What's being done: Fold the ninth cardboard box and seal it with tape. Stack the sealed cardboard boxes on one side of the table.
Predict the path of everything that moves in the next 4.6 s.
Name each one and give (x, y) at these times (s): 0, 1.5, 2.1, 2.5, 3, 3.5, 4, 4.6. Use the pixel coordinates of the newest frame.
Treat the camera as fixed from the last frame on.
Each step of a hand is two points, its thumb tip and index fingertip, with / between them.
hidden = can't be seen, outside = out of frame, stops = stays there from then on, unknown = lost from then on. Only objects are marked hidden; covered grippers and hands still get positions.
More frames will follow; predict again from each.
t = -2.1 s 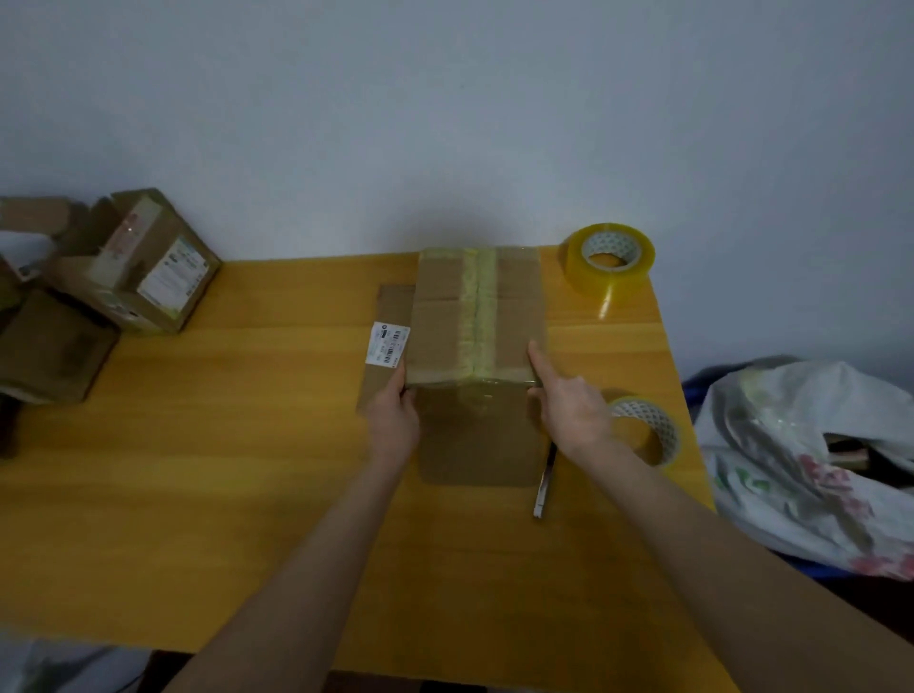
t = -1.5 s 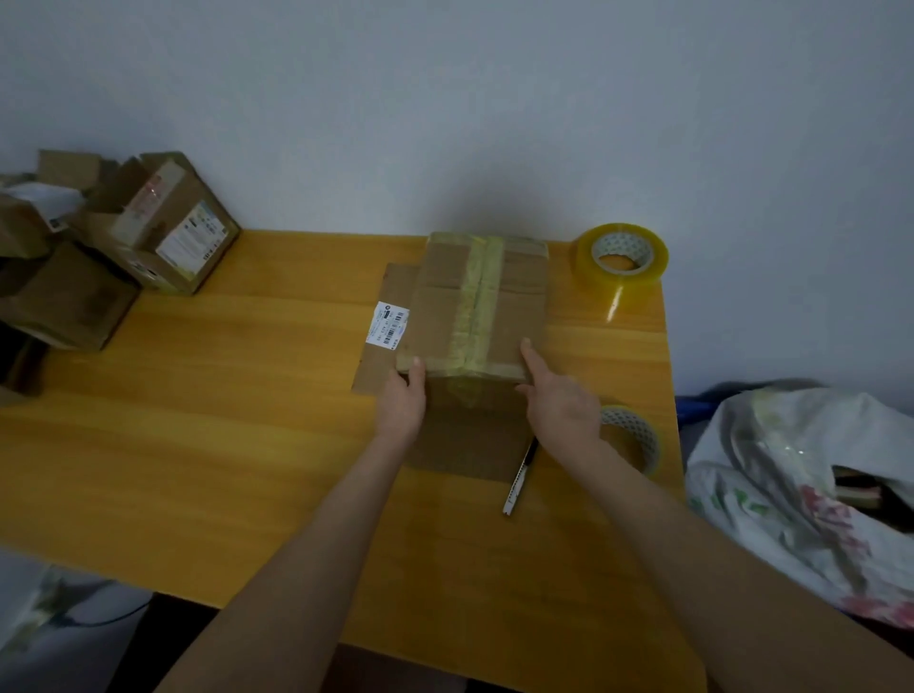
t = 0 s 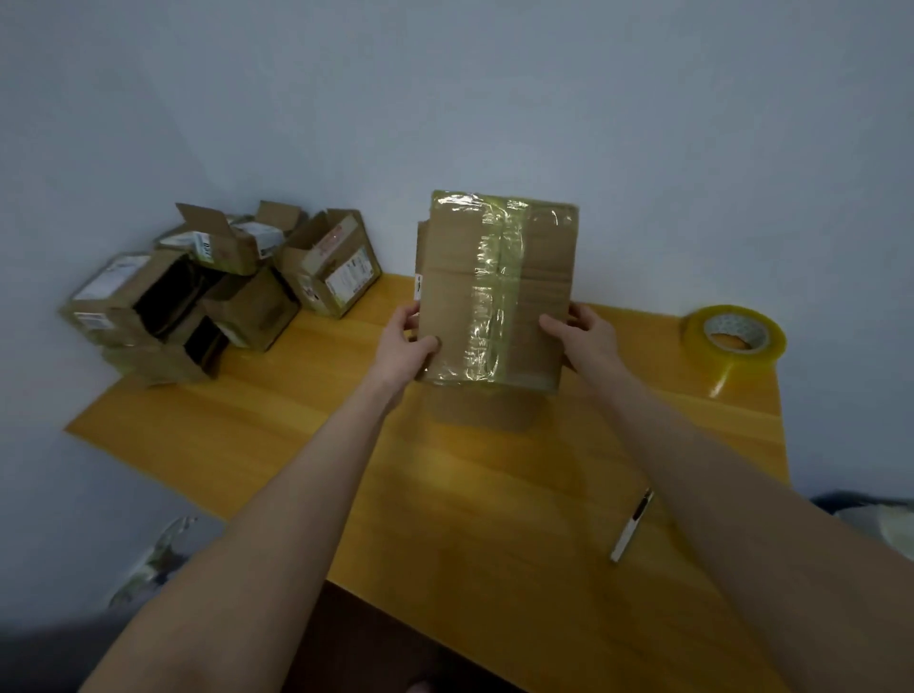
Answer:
large taped cardboard box with wide flaps: (497, 296) (304, 150) (342, 149) (401, 273) (445, 313) (490, 318) (512, 298) (534, 301)
left hand: (436, 341)/(424, 303) (138, 108)/(205, 138) (181, 133)/(189, 132) (293, 223)/(315, 236) (369, 302)/(380, 293) (398, 280)/(400, 294) (427, 308)/(436, 318) (296, 240)/(287, 219)
right hand: (542, 317)/(559, 304) (307, 195)/(291, 161) (287, 165)/(295, 190) (379, 290)/(409, 271) (420, 295)/(444, 286) (382, 316)/(418, 305) (442, 328)/(456, 314) (311, 246)/(342, 259)

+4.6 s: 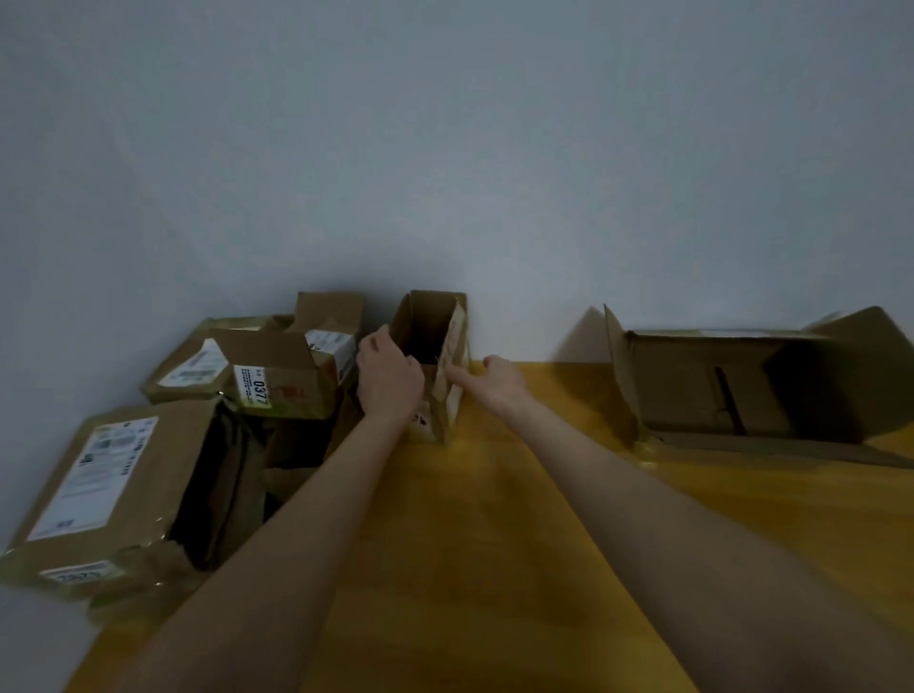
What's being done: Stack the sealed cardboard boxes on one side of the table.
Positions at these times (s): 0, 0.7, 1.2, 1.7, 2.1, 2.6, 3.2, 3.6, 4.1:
narrow cardboard box with upright flaps: (431, 364) (538, 379) (613, 374) stops
small cardboard box labeled 0377: (293, 364) (293, 364) (293, 364) (294, 360) (385, 280) (505, 379) stops
small open-top cardboard box: (303, 457) (303, 457) (303, 457) (303, 457) (303, 457) (303, 457) (344, 457) (425, 455) (577, 484)
left hand: (406, 354)/(380, 324) (490, 360)/(491, 365) (391, 297)/(382, 272) (257, 341)/(255, 352) (351, 303)/(344, 282) (470, 411)/(476, 386) (307, 426)/(290, 391) (375, 425)/(371, 434) (566, 497)/(564, 505)
right hand: (447, 364)/(476, 369) (553, 365)/(569, 338) (476, 352)/(489, 334) (298, 358)/(324, 370) (401, 331)/(421, 301) (508, 396)/(514, 388) (357, 452)/(354, 459) (448, 441)/(449, 429) (689, 514)/(703, 481)

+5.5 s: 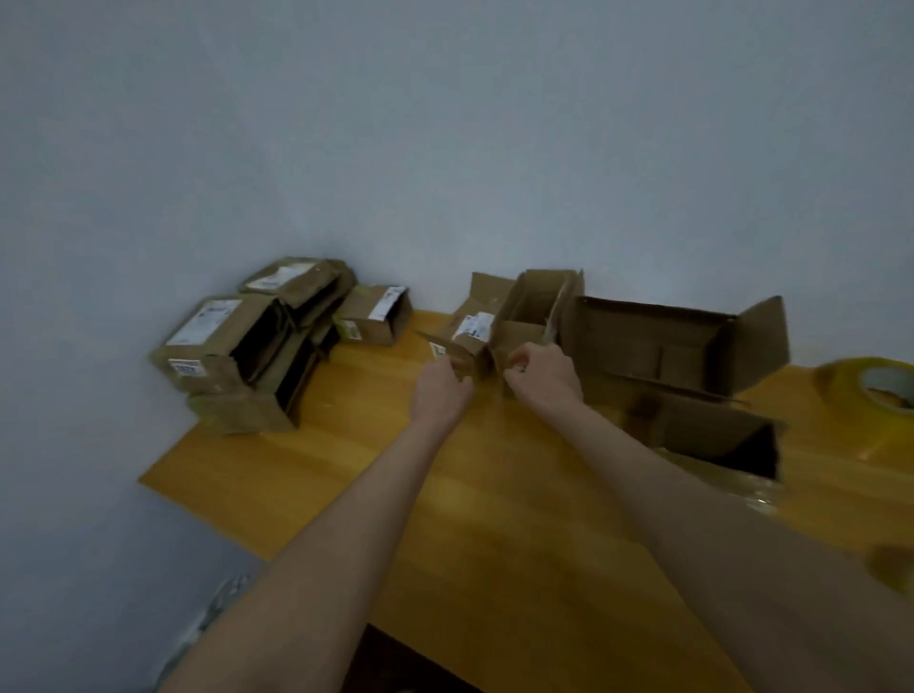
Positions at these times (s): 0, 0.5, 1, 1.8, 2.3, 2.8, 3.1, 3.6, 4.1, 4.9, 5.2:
worn cardboard box labeled 4292: (221, 343) (225, 344) (248, 314) (452, 382) (509, 408) (606, 419) (598, 417) (596, 426) (612, 428) stops
medium cardboard box with yellow tape and white label: (257, 400) (257, 400) (257, 400) (257, 400) (257, 400) (257, 400) (257, 400) (257, 400) (257, 400) (277, 382) (319, 329)
left hand: (465, 376)/(459, 362) (268, 324)/(239, 297) (158, 272)/(176, 273) (390, 367)/(386, 364) (454, 364)/(452, 363) (545, 390)/(538, 395) (534, 385)/(527, 371) (499, 383)/(491, 358) (318, 364)/(311, 344) (283, 335)/(277, 336) (299, 287)/(305, 310)
right hand: (507, 364)/(507, 356) (283, 344)/(304, 337) (242, 299)/(279, 288) (502, 340)/(495, 357) (611, 370)/(607, 391) (701, 401)/(714, 416) (670, 397)/(697, 385) (599, 380)/(613, 366) (368, 363)/(376, 354) (298, 355)/(296, 355) (334, 328)/(333, 324)

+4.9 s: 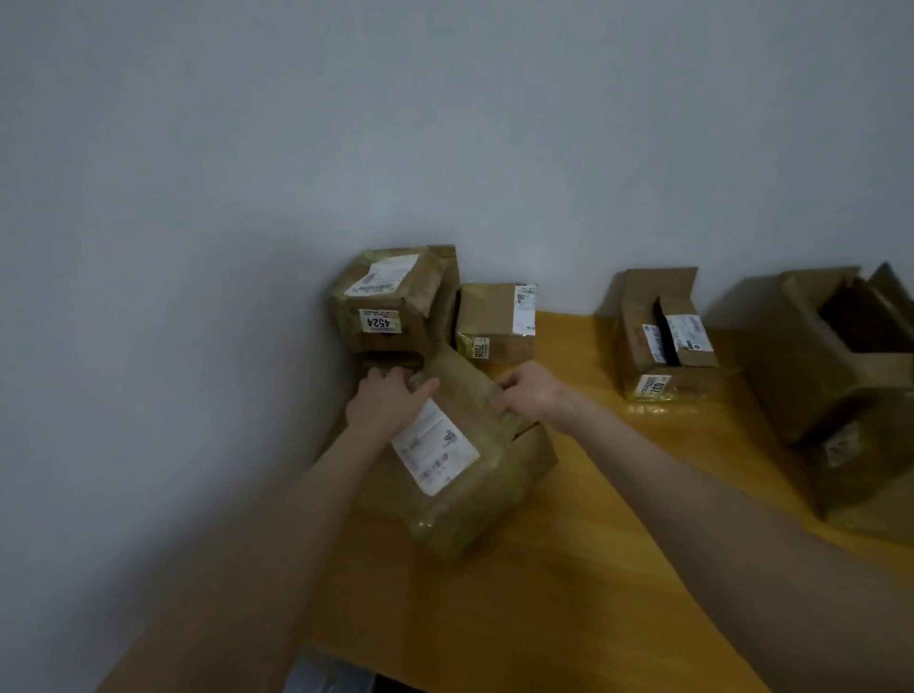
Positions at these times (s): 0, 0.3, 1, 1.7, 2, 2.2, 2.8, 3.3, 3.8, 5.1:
small cardboard box labeled 0377: (668, 343) (668, 343) (679, 324) (688, 352) (694, 348) (721, 339) stops
medium cardboard box with yellow tape and white label: (454, 450) (547, 375) (667, 431) (760, 431) stops
small cardboard box with label along its rim: (497, 323) (497, 323) (497, 323) (497, 323) (497, 323) (497, 323) (518, 304) (582, 317) (613, 299) (615, 292)
cardboard box labeled 4524: (390, 297) (390, 297) (390, 297) (390, 297) (390, 297) (390, 297) (390, 297) (390, 297) (390, 297) (494, 345)
left hand: (435, 375)/(402, 371) (494, 310)/(470, 338) (621, 405)/(603, 387) (645, 334)/(620, 354) (640, 305)/(628, 317) (622, 295)/(614, 292) (505, 269)/(497, 292) (556, 300)/(544, 312) (556, 288)/(544, 279) (420, 293)/(432, 312)
right hand: (491, 409)/(482, 408) (582, 374)/(563, 364) (737, 360)/(751, 323) (687, 319)/(687, 302) (693, 308)/(693, 300) (677, 300)/(676, 289) (534, 291)/(532, 286) (608, 303)/(601, 294) (602, 292)/(601, 279) (521, 327)/(505, 318)

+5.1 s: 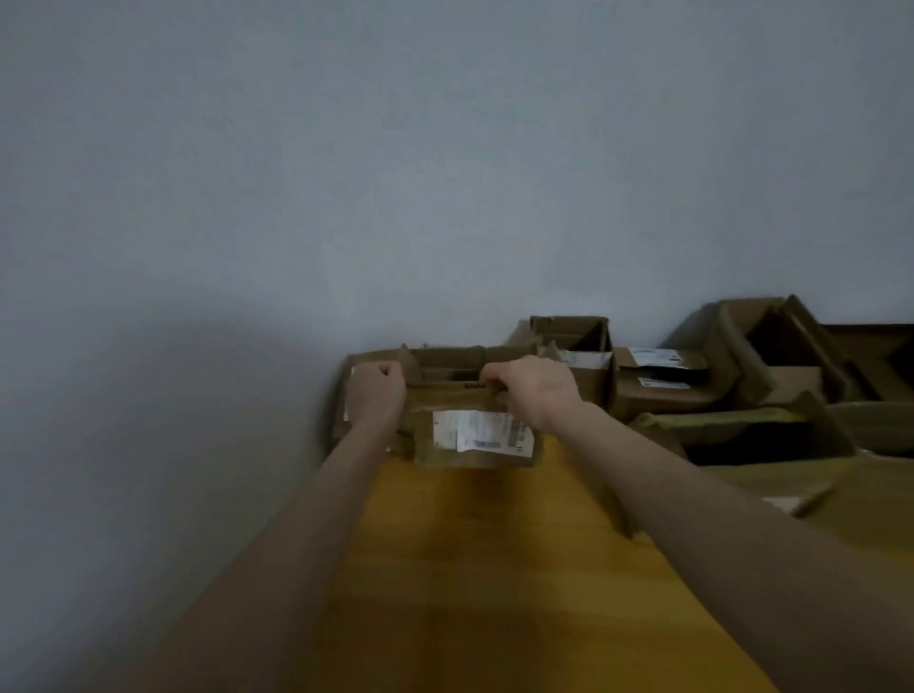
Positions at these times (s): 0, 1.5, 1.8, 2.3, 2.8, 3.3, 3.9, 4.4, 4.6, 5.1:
worn cardboard box labeled 4292: (878, 457) (878, 457) (878, 457) (878, 457) (878, 457) (878, 457) (878, 457) (878, 457) (878, 457) (895, 472)
medium cardboard box with yellow tape and white label: (735, 472) (735, 472) (735, 472) (735, 472) (735, 472) (735, 472) (735, 472) (753, 479) (724, 468) (718, 464)
cardboard box labeled 4524: (468, 407) (568, 405) (568, 405) (568, 405) (568, 405) (565, 408) (551, 407) (560, 402) stops
slim cardboard box with barcode label: (357, 400) (357, 400) (381, 398) (421, 389) (441, 412) (464, 387) (467, 373) (456, 392) stops
left hand: (390, 364)/(405, 381) (412, 376)/(397, 360) (379, 400)/(354, 395) (417, 371)/(406, 382) (399, 405)/(406, 413) (433, 377)/(432, 368) (494, 415)/(481, 412) (777, 482)/(725, 444) (727, 456)/(712, 461) (786, 463)/(789, 432)
right hand: (493, 388)/(476, 380) (450, 362)/(450, 343) (393, 405)/(418, 399) (426, 379)/(415, 378) (458, 402)/(468, 394) (505, 378)/(509, 347) (551, 392)/(530, 374) (702, 338)/(689, 318) (752, 376)/(740, 350) outside/(890, 439)

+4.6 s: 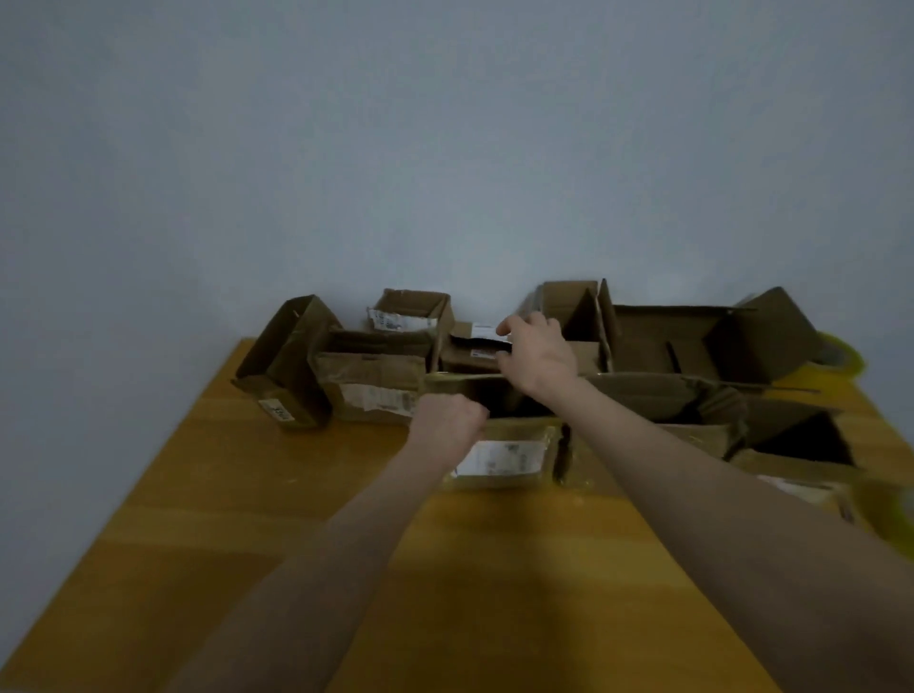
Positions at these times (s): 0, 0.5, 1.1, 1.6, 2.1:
small open-top cardboard box: (793, 454) (793, 454) (793, 454) (769, 441) (776, 449)
worn cardboard box labeled 4292: (657, 429) (644, 434) (647, 441) (635, 435) (638, 438)
left hand: (481, 417)/(472, 421) (521, 422)/(531, 395) (661, 421)/(658, 394) (678, 426)/(681, 410) (686, 430)/(685, 404)
right hand: (501, 346)/(503, 323) (618, 430)/(613, 402) (702, 441)/(693, 402) (819, 467)/(776, 458) (760, 444)/(764, 403)

